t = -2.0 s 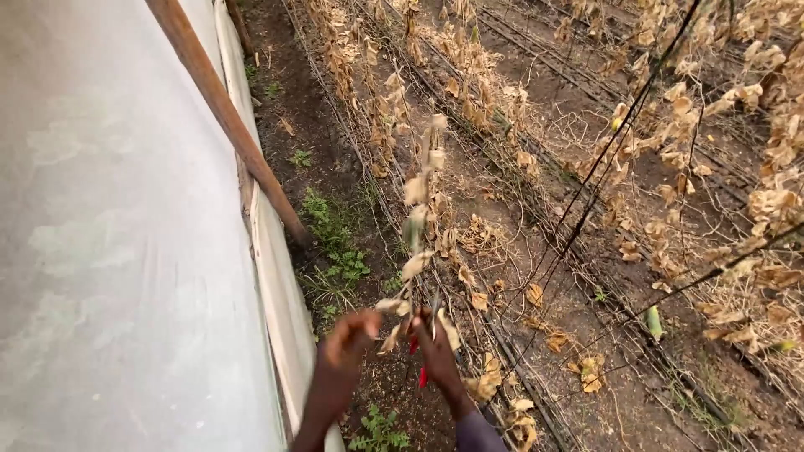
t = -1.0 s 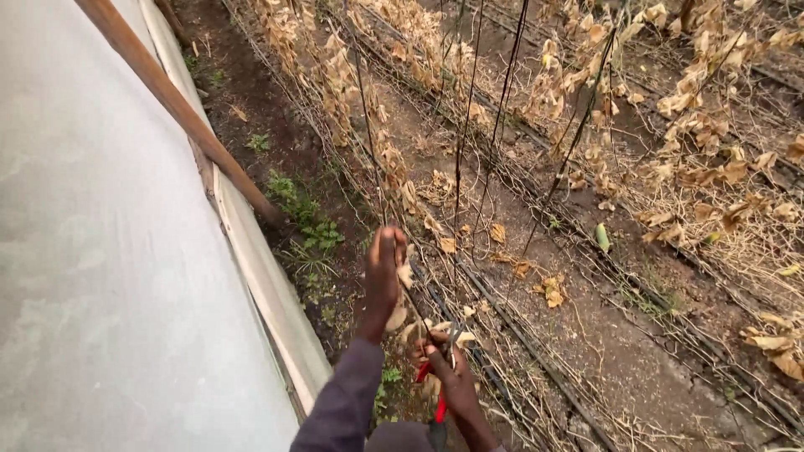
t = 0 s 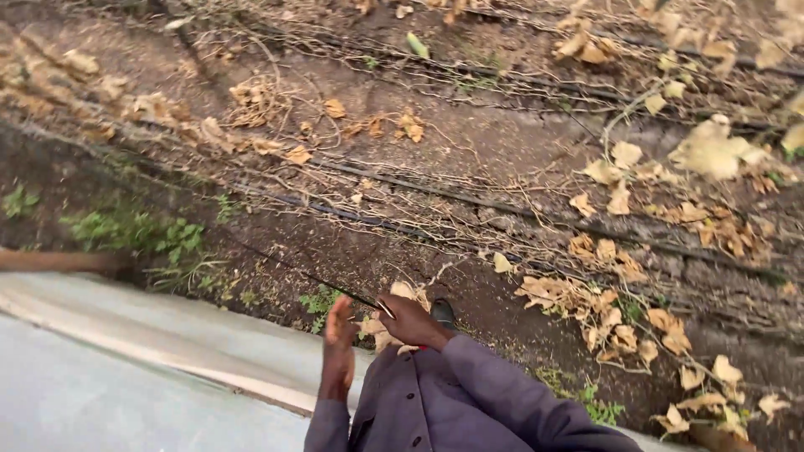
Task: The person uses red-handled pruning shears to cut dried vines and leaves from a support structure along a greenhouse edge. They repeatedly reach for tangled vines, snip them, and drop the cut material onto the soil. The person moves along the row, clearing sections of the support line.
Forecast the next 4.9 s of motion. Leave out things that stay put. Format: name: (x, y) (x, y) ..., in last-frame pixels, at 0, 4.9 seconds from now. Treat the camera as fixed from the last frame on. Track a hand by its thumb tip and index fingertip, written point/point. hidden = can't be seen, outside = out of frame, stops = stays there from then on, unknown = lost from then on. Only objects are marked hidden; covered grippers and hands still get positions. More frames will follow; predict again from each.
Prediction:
dried vine with leaves: (392, 320) (622, 404)
left hand: (359, 321)/(342, 297) (423, 182)/(429, 164)
right hand: (376, 315)/(383, 314) (567, 407)/(584, 381)

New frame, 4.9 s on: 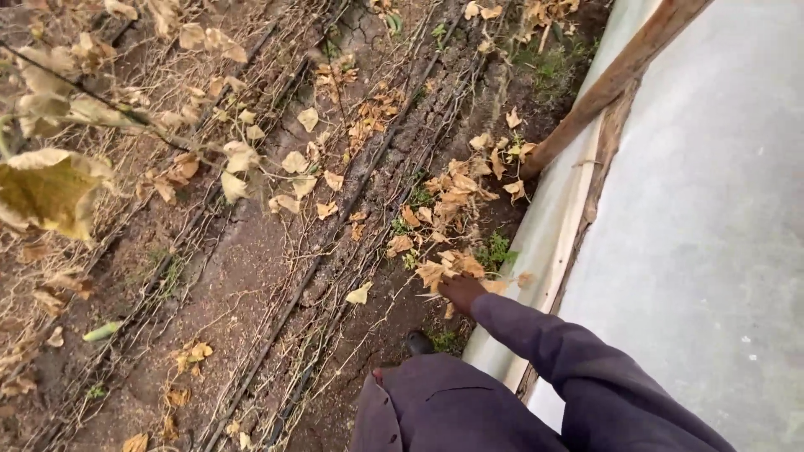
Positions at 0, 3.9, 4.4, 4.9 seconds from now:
red-handled pruning shears: hidden (463, 203) (459, 176) (465, 176)
dried vine with leaves: (455, 270) (443, 150) (451, 135) (450, 140)
left hand: (184, 428)/(173, 411) (347, 342)/(358, 356) unknown
right hand: (458, 310)/(440, 288) (457, 210)/(447, 218) (438, 166)/(450, 179) (456, 157)/(462, 166)

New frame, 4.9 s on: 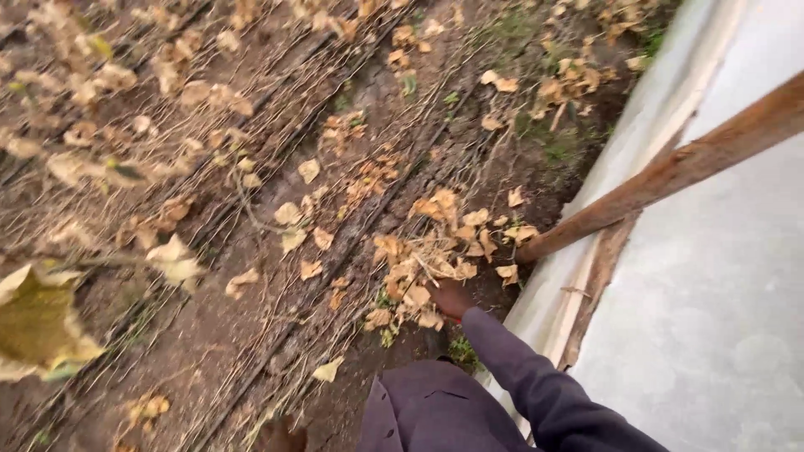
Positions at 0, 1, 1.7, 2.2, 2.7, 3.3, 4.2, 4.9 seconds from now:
red-handled pruning shears: (428, 307) (442, 306) (418, 288) (451, 289) (343, 380) outside outside outside
dried vine with leaves: (417, 266) (445, 264) (439, 266) (415, 309) stops
left hand: (302, 431)/(293, 420) (430, 280)/(428, 284) (400, 267)/(399, 254) (360, 326)/(373, 333) (357, 388)/(360, 386) outside outside outside
right hand: (423, 281)/(432, 284) (428, 296)/(422, 292) (415, 304)/(413, 299) (422, 286)/(432, 290) (343, 405)/(355, 383) outside outside outside

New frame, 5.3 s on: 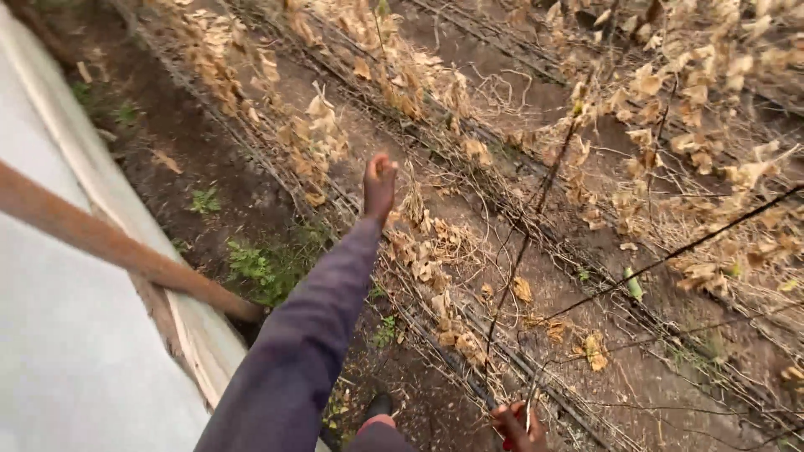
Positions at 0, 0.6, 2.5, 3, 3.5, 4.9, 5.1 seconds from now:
red-handled pruning shears: (523, 417) (414, 334) hidden hidden hidden outside outside
dried vine with leaves: (425, 264) (450, 322) outside outside outside outside outside
black support string: hidden (496, 230) (512, 288) (522, 306) (620, 332) (542, 312) (553, 308)
left hand: (387, 160)/(387, 155) (399, 323)/(410, 334) unknown
right hand: (500, 406)/(509, 414) (401, 333)/(415, 321) outside outside outside outside outside

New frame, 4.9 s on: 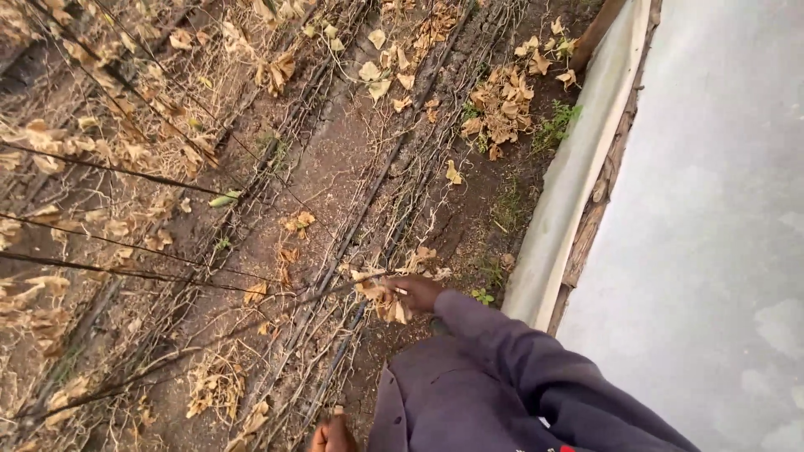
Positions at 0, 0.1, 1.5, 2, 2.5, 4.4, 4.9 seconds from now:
red-handled pruning shears: (398, 290) (394, 275) (412, 292) (430, 295) (449, 327) (450, 321) (449, 310)
dried vine with leaves: (387, 294) (389, 296) (402, 297) (408, 294) (391, 281) (435, 288) (413, 301)
black support string: (207, 343) (195, 340) (253, 335) (287, 345) (195, 350) hidden (346, 336)
right hand: (399, 296)/(385, 280) (400, 288)/(386, 270) (404, 301)/(404, 291) (417, 302)/(409, 294) (432, 332)/(429, 329) (424, 288)/(424, 284) (434, 287)/(433, 283)

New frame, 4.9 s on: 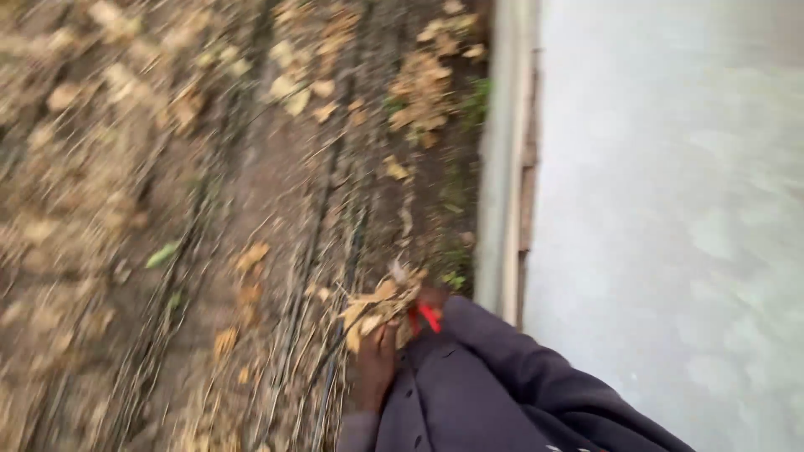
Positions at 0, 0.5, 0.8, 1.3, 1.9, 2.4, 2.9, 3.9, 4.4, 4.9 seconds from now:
red-handled pruning shears: (417, 305) (419, 266) (427, 323) (430, 292) (469, 237) (419, 294) (419, 303) (423, 324) (420, 314) (421, 304)
dried vine with leaves: (379, 308) (399, 308) (381, 305) (387, 290) (409, 299) (384, 305) (391, 314) (388, 317) (375, 310) (377, 314)
black support string: (320, 364) outside (213, 451) outside (171, 439) outside outside outside outside outside
left hand: (391, 326)/(389, 348) (395, 342)/(391, 365) (386, 335)/(390, 351) (378, 328)/(387, 318) (369, 340)/(375, 363) (376, 345)/(379, 357) (372, 336)/(377, 350) (378, 337)/(371, 355) (382, 333)/(379, 353) (375, 335)/(372, 352)
right hand: (397, 287)/(395, 283) (400, 250)/(404, 253) (407, 317)/(404, 309) (411, 297)/(422, 292) (452, 231)/(463, 231) (400, 302)/(408, 297) (395, 306)/(410, 305) (393, 330)/(407, 328) (391, 327)/(404, 315) (403, 305)/(406, 299)

